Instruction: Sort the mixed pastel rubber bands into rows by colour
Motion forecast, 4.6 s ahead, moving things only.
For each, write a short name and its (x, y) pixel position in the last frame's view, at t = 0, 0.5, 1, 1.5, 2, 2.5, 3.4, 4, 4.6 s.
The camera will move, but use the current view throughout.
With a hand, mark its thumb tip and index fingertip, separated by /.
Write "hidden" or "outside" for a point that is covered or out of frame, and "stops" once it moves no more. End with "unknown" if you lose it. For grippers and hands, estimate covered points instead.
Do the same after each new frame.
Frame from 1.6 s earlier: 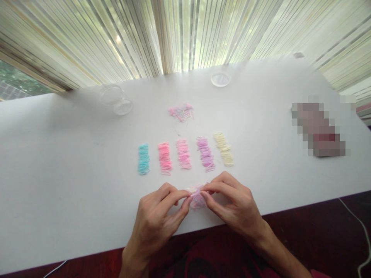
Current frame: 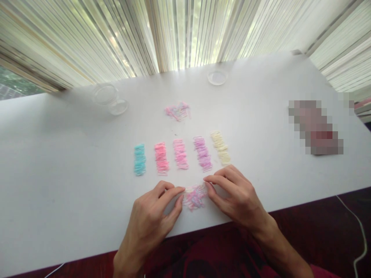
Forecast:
purple rubber band: hidden hidden hidden hidden (201, 192) (191, 181) (210, 173) (208, 174) (207, 171)
left hand: (179, 195)/(185, 190) (181, 196)/(184, 196) (182, 196)/(186, 196) (181, 196)/(184, 195) (188, 199)/(188, 188) (180, 186)/(182, 180) (202, 173)/(202, 171) (203, 173)/(200, 172) (201, 171)/(199, 171)
right hand: (210, 182)/(204, 183) (196, 198)/(193, 197) (196, 196)/(192, 197) (202, 194)/(198, 198) (207, 192)/(205, 194) (203, 183)/(199, 185) (220, 176)/(216, 176) (216, 178)/(210, 176) (216, 178)/(209, 176)

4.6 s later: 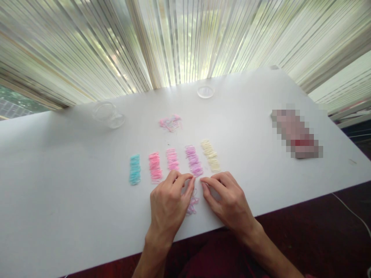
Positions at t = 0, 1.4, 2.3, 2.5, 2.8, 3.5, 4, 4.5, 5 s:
pale yellow rubber band: hidden hidden hidden hidden hidden hidden (187, 195) (196, 191) (204, 138)
left hand: (192, 178)/(191, 178) (170, 214)/(174, 207) (170, 205)/(176, 201) (172, 205)/(176, 202) (171, 205)/(175, 203) (172, 196)/(176, 196) (180, 203)/(188, 203) (177, 206)/(182, 203) (166, 208)/(170, 204)
right hand: (205, 184)/(199, 182) (202, 196)/(198, 198) (196, 195)/(193, 200) (196, 195)/(194, 199) (196, 194)/(194, 197) (196, 192)/(193, 193) (189, 204)/(188, 198) (204, 193)/(199, 195) (208, 134)/(207, 137)

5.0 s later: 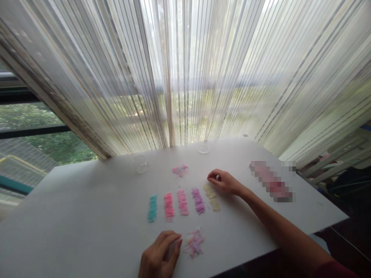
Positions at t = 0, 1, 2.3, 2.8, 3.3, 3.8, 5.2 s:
left hand: (179, 243)/(182, 240) (179, 238)/(181, 241) (179, 237)/(182, 241) (182, 243)/(185, 242) (186, 241)/(189, 243) (186, 241)/(190, 240) (168, 230)/(171, 228)
right hand: (209, 179)/(208, 181) (222, 205)/(221, 210) (221, 218)/(216, 214) (220, 221)/(216, 220) (218, 226)/(213, 226) (199, 239)/(194, 237) (201, 233)/(197, 232)

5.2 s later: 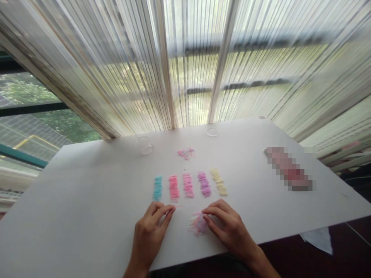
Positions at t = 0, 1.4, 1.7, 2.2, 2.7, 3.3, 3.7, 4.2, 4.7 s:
light pink rubber band: (178, 208) (190, 199) (190, 200) (190, 198) (190, 198) hidden hidden hidden hidden
pale yellow rubber band: hidden hidden hidden hidden hidden hidden (201, 214) (226, 197) (226, 197)
left hand: (173, 211)/(175, 209) (185, 202)/(186, 201) (188, 206)/(192, 203) (189, 204)/(192, 201) (192, 222)/(192, 222) (193, 222)/(194, 227) (193, 221)/(194, 222) (192, 220)/(192, 217) (192, 220)/(193, 217)
right hand: (207, 216)/(202, 215) (209, 214)/(204, 218) (209, 213)/(204, 217) (209, 213)/(204, 217) (209, 215)/(204, 216) (205, 220)/(202, 220) (206, 218)/(204, 219) (234, 199)/(230, 198) (232, 197)/(231, 199)

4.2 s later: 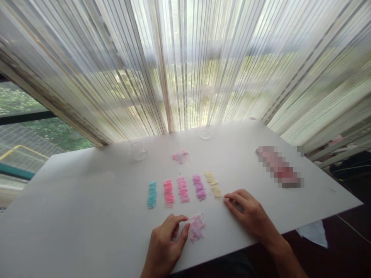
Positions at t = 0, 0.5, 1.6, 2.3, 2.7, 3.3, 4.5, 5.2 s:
left hand: (187, 225)/(188, 222) (187, 225)/(188, 222) (188, 225)/(189, 227) (184, 228)/(187, 225) (186, 224)/(189, 230) stops
right hand: (228, 200)/(224, 200) (227, 198)/(225, 200) (220, 200)/(217, 202) (211, 217)/(208, 221) (202, 222)/(200, 224) stops

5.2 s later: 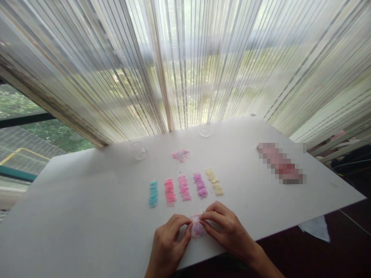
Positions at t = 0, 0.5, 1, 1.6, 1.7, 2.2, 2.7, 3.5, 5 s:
pale yellow rubber band: (196, 219) (220, 199) (218, 201) (220, 196) (220, 196) hidden hidden hidden hidden
left hand: (189, 226)/(193, 227) (188, 224)/(192, 223) (189, 225)/(193, 223) (190, 225)/(193, 225) (190, 226)/(193, 225) (189, 225)/(193, 225) (190, 226)/(193, 227) (190, 226)/(193, 228) (195, 223)/(200, 223)
right hand: (202, 221)/(199, 222) (228, 199)/(225, 200) (221, 208)/(215, 205) (222, 203)/(219, 200) (224, 203)/(222, 201) (222, 199)/(218, 197) (223, 189)/(219, 188) (219, 180)/(216, 182) (206, 220)/(205, 224)

